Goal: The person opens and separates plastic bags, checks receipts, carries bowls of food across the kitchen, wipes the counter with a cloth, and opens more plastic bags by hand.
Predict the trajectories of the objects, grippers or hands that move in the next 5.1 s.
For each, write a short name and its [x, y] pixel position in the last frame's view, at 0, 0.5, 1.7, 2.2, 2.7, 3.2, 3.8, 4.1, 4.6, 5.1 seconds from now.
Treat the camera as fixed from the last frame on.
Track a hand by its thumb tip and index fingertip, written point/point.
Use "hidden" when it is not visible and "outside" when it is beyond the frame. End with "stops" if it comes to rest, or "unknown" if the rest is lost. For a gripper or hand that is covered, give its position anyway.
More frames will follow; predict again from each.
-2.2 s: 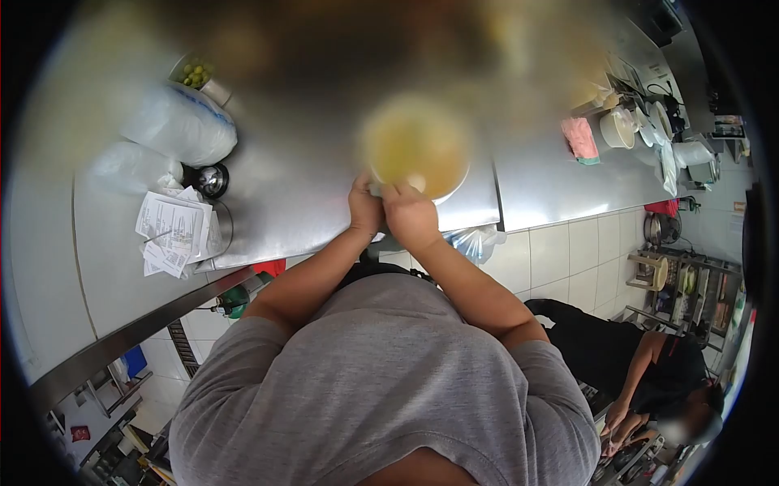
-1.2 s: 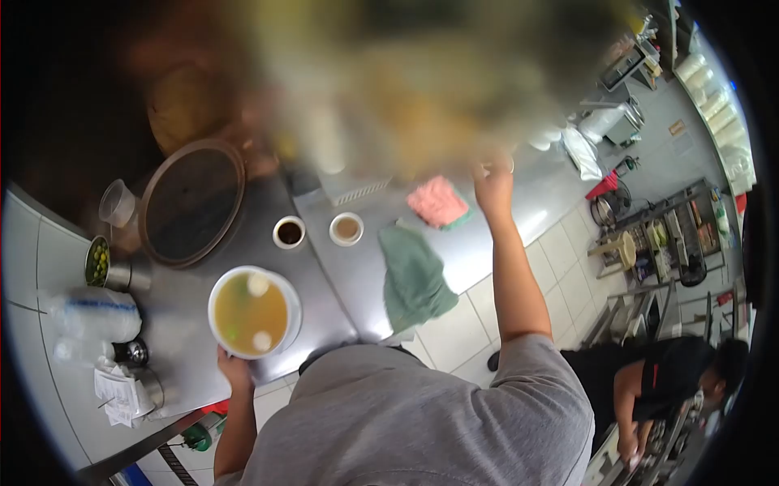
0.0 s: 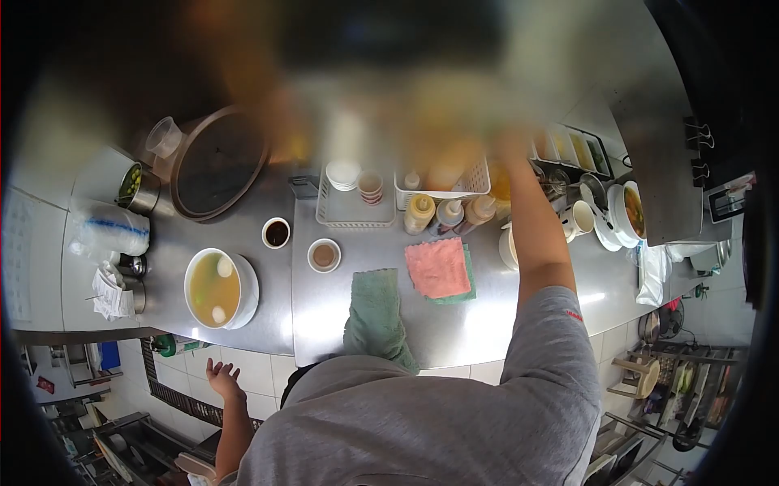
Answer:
small metal spoon: hidden [522, 151] [516, 221] [520, 196] [524, 173] [526, 152] [219, 292] [372, 272] hidden hidden
left hand: [226, 366]/[210, 358] [221, 341]/[216, 335] [223, 324]/[223, 320] [235, 357]/[232, 353] [243, 365]/[238, 359] [237, 337]/[233, 331] [236, 346]/[244, 343] [231, 356]/[239, 351] [84, 324]/[81, 300] unknown
right hand: [499, 134]/[501, 132] [523, 138]/[523, 149] [524, 204]/[523, 207] [525, 140]/[526, 141] [518, 145]/[519, 147] [538, 165]/[533, 161] [234, 302]/[232, 288] [311, 272]/[319, 257] [544, 150]/[545, 156] [541, 170]/[548, 160]

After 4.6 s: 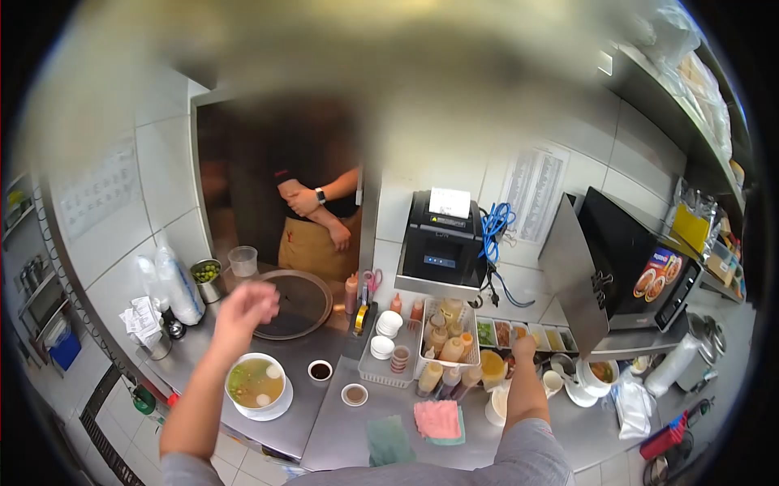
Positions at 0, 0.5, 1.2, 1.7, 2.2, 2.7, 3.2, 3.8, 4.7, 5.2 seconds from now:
paper receipt: hidden hidden [333, 381] [178, 354] [147, 311] [145, 319] stops
left hand: [268, 302]/[271, 292] [446, 17]/[439, 31] [308, 390]/[324, 385] [174, 357]/[177, 341] [151, 322]/[139, 307] [198, 313]/[186, 289] [218, 344]/[209, 318] [365, 30]/outside [199, 60]/[196, 26] [113, 190]/[111, 152]
right hand: [518, 336]/[519, 341] [509, 340]/[515, 336] [371, 461]/[387, 442] [357, 447]/[371, 432] [359, 445]/[372, 429] [381, 342]/[393, 317] [534, 85]/[547, 71] [416, 22]/outside [518, 28]/[544, 10] [333, 29]/outside

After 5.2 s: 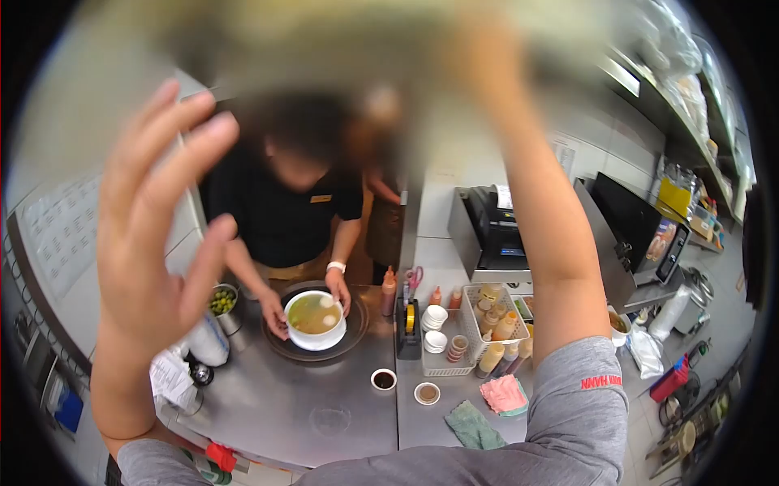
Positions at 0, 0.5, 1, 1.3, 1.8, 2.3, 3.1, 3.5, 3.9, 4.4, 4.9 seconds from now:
green cloth: [473, 426] [473, 426] [481, 438] [443, 454] [337, 447] [419, 455] [494, 414] stops
left hand: [197, 216]/[220, 126] [212, 470]/[196, 451] [322, 454]/[324, 442] [403, 453]/[406, 442] outside [335, 442]/[338, 435] [602, 422]/[605, 418] [624, 433]/[626, 431] [648, 386]/[650, 383] [652, 328]/[652, 322] [635, 411]/[631, 415]
right hand: [467, 30]/outside [359, 26]/[389, 10] [455, 435]/[458, 420] [438, 473]/[427, 459] [301, 428]/[295, 411] [440, 460]/[429, 457] [616, 457]/[620, 450] [637, 473]/[638, 470] [653, 443]/[653, 441] [682, 414]/[681, 414] [680, 383]/[678, 384]

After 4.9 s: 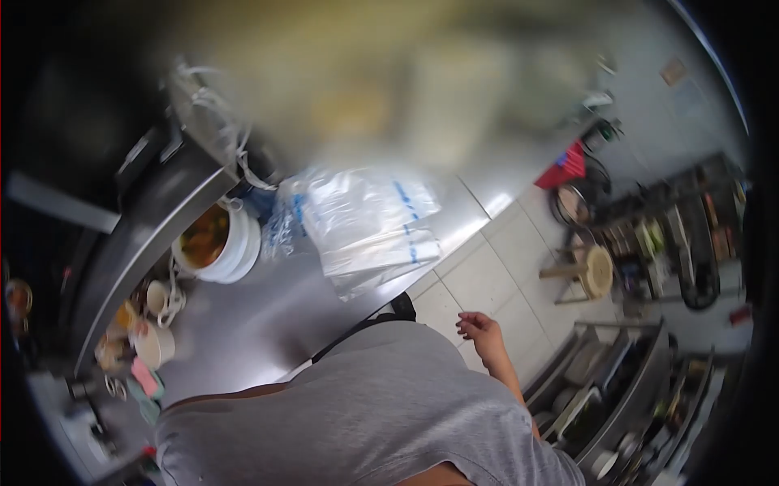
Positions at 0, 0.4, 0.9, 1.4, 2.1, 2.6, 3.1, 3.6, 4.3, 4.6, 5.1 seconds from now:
white bowl of fried rice: [347, 112] [347, 112] [352, 109] [433, 204] [457, 245] [508, 281] [547, 395] [609, 428] hidden hidden hidden
clear plastic bag: [365, 219] [365, 219] [365, 219] [365, 219] [365, 219] [365, 219] [365, 219] [365, 219] [365, 219] [374, 210] [382, 197]
left hand: [320, 376]/[320, 379] [347, 374]/[349, 373] [376, 399]/[378, 398] [325, 369]/[326, 368] [307, 258]/[308, 261] [331, 228]/[331, 232] [374, 223]/[373, 226] [413, 257]/[407, 254] [411, 225]/[409, 216] [340, 213]/[324, 201] [321, 197]/[312, 195]
right hand: [463, 323]/[461, 316] [397, 177]/[389, 170] [370, 125]/[366, 124] [469, 232]/[453, 220] [446, 285]/[445, 277] [486, 304]/[490, 300] [542, 387]/[541, 387] [524, 280]/[522, 266] [413, 188]/[404, 175] [372, 176]/[364, 163] [371, 159]/[372, 150]

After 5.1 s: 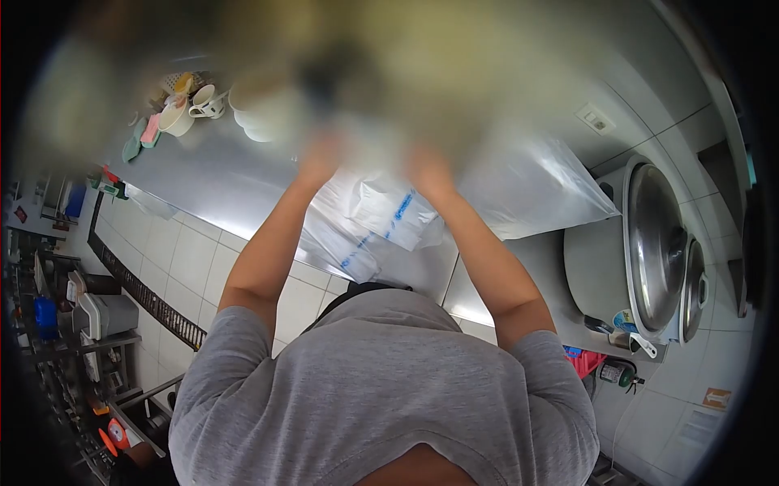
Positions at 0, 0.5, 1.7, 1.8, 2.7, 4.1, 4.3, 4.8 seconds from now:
clear plastic bag: [377, 198] [378, 195] [510, 231] [510, 193] [558, 180] [558, 180] [558, 180] hidden
clear plastic bag: hidden hidden hidden [371, 187] [376, 211] [484, 225] [519, 247] [495, 229]
left hand: [345, 150]/[341, 142] [350, 163]/[357, 136] [503, 138]/[505, 131] [460, 154]/[459, 146] [376, 151]/[372, 143] [476, 139]/[466, 158] [504, 162]/[483, 177] [494, 139]/[499, 144]
right hand: [403, 164]/[411, 159] [391, 161]/[398, 153] [595, 212]/[588, 201] [531, 211]/[525, 207] [400, 178]/[402, 168] [565, 240]/[552, 256] [611, 261]/[592, 269] [570, 209]/[563, 204]

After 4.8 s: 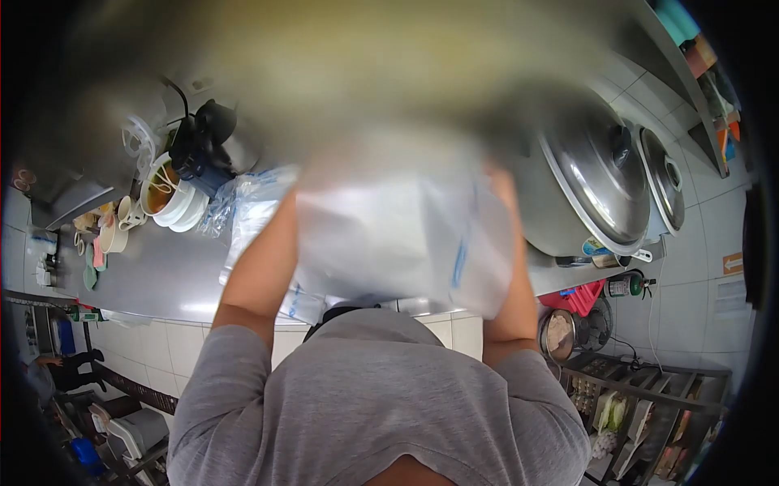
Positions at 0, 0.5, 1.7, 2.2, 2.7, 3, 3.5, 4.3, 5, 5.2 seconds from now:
clear plastic bag: [404, 225] [424, 167] [424, 167] [424, 167] hidden hidden hidden hidden hidden hidden
clear plastic bag: hidden [317, 253] [541, 409] [432, 318] [409, 183] [433, 178] [433, 178] [433, 178] hidden hidden
clear plastic bag: hidden hidden hidden hidden hidden [353, 259] [402, 274] [398, 278] [389, 233] [405, 186]
left hand: [359, 143]/[368, 144] [356, 207]/[364, 195] [451, 272]/[438, 264] [370, 208]/[366, 232] [354, 177]/[353, 169] [353, 198]/[354, 196] [396, 270]/[396, 234] [395, 229]/[397, 230] [353, 177]/[358, 170] [361, 190]/[356, 186]
right hand: [478, 168]/[470, 166] [401, 226]/[423, 195] [476, 289]/[492, 281] [445, 246]/[442, 242] [436, 200]/[434, 200] [474, 207]/[486, 197] [425, 248]/[440, 242] [431, 223]/[436, 223] [474, 168]/[461, 172] [438, 198]/[437, 196]

